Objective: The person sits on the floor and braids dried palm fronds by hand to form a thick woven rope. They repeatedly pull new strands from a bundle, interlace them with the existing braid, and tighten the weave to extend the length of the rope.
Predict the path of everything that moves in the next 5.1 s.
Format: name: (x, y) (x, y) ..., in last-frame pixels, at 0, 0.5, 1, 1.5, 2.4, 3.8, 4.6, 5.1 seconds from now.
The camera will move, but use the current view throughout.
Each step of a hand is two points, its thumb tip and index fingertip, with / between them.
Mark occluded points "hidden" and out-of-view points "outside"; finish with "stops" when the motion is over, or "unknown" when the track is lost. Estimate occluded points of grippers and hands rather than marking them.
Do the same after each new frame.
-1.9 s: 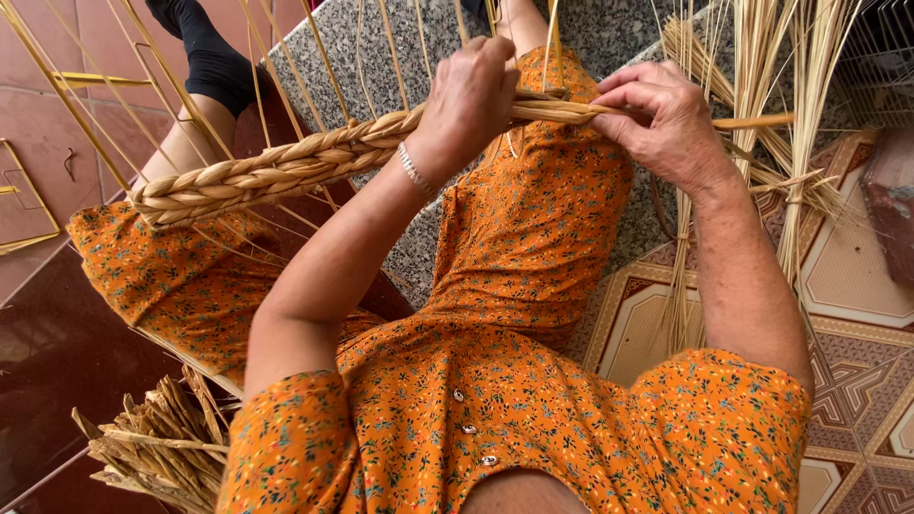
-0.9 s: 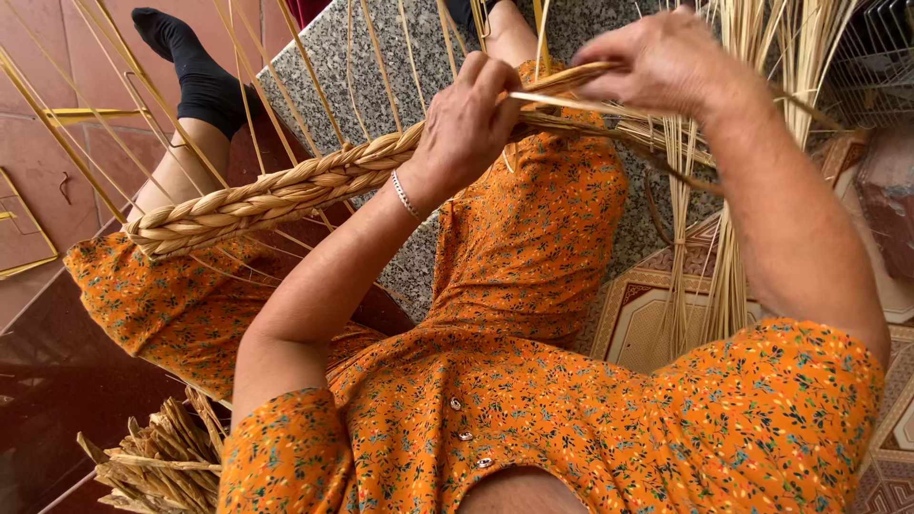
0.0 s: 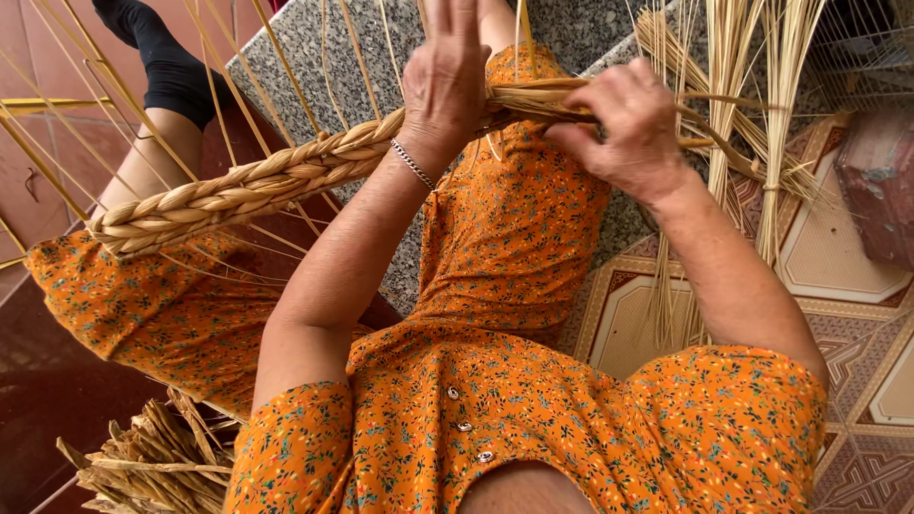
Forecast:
wire basket frame with braided weave: (300, 168) (311, 176) (323, 183) (317, 187) (314, 191) (429, 166) (500, 162) (500, 162)
slim bundle of pale thin strips: (664, 250) (664, 250) (664, 250) (664, 250) (664, 250) (753, 203) (799, 245) (741, 240)
left hand: (469, 47)/outside (516, 110)/(519, 82) (529, 76)/(517, 76) (490, 56)/(490, 46) (527, 76)/(515, 67) (530, 73)/(521, 53) (588, 170)/(596, 159) (719, 244)/(715, 237)
right hand: (559, 119)/(581, 98) (582, 39)/(592, 43) (579, 72)/(578, 70) (568, 82)/(578, 84) (637, 7)/outside (758, 114)/(756, 124) (758, 271)/(753, 278) (692, 286)/(687, 288)

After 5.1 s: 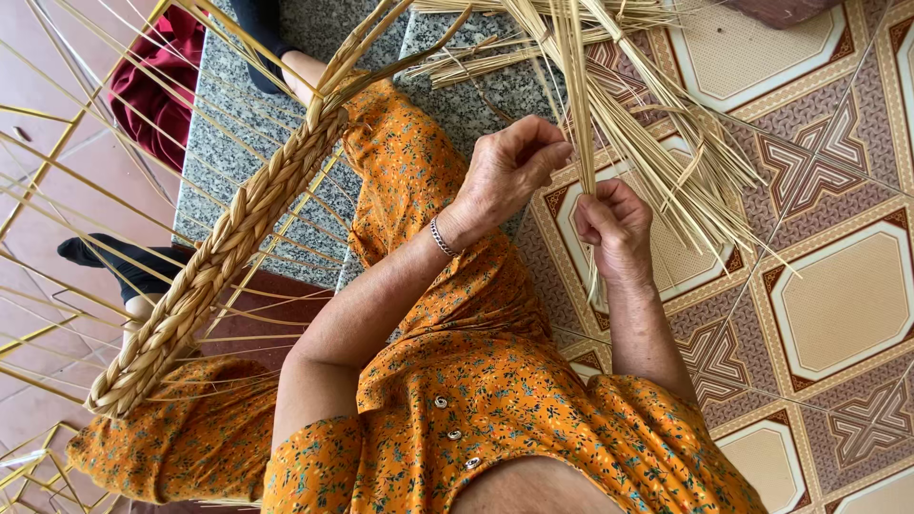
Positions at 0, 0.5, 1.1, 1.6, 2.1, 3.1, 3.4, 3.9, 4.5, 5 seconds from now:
wire basket frame with braided weave: (236, 236) (222, 242) (193, 279) (209, 275) (199, 244) (165, 280) (179, 280) (188, 283) (172, 292) (158, 291)
slim bundle of pale thin strips: (583, 136) (673, 93) (632, 52) stops
single pale thin strip: hidden hidden (607, 220) (582, 177) (409, 149) (393, 157) (403, 162) (403, 167) (392, 171) (390, 171)
left hand: (566, 152)/(561, 147) (349, 36)/(354, 38) (325, 91)/(329, 89) (407, 108)/(402, 74) (331, 32)/(319, 38) (255, 78)/(278, 71) (269, 126)/(293, 114) (293, 109)/(277, 85) (297, 143)/(293, 123) (318, 211)/(321, 174)
right hand: (585, 197)/(585, 200) (656, 156)/(680, 147) (656, 134)/(646, 127) (583, 144)/(586, 128) (383, 127)/(368, 101) (333, 96)/(340, 82) (333, 74)/(336, 70) (309, 54)/(304, 80) (348, 89)/(320, 81) (290, 92)/(272, 81)

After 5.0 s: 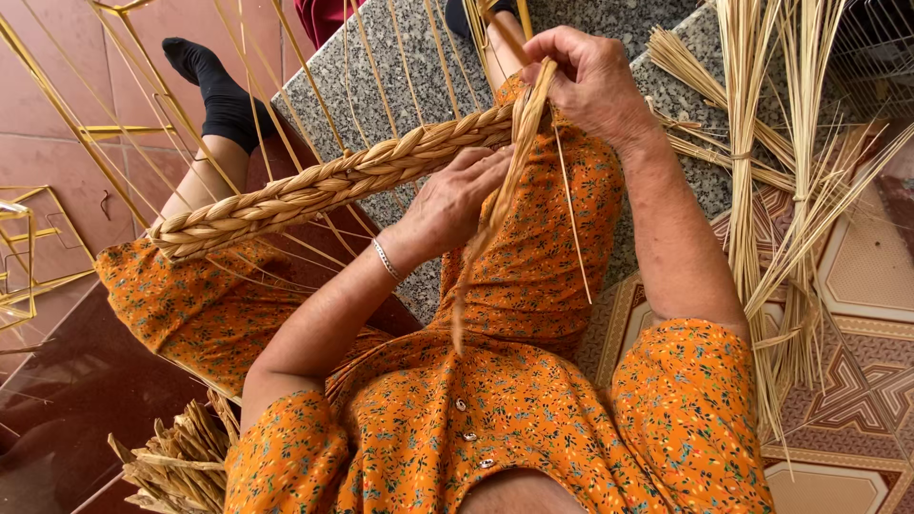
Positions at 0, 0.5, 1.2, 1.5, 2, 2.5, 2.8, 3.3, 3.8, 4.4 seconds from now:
wire basket frame with braided weave: (340, 178) (334, 179) (324, 189) (333, 186) (320, 187) (323, 190) (324, 190) (319, 190) (295, 206) (318, 194)
single pale thin strip: (568, 193) (565, 191) (559, 196) (562, 197) (559, 199) (558, 198) (557, 199) stops
left hand: (484, 185)/(515, 158) (512, 70)/(494, 63) (453, 133)/(426, 98) (439, 161)/(447, 144) (468, 113)/(457, 105) (484, 86)/(477, 91) (436, 120)/(426, 82) (475, 203)/(438, 156) (355, 82)/(359, 100) (466, 62)/(448, 68)
right hand: (533, 68)/(525, 48) (526, 67)/(523, 65) (499, 93)/(507, 91) (515, 59)/(524, 49) (509, 93)/(501, 84) (503, 80)/(504, 77) (496, 104)/(493, 101) (491, 73)/(505, 30) (468, 132)/(464, 107) (487, 96)/(479, 87)

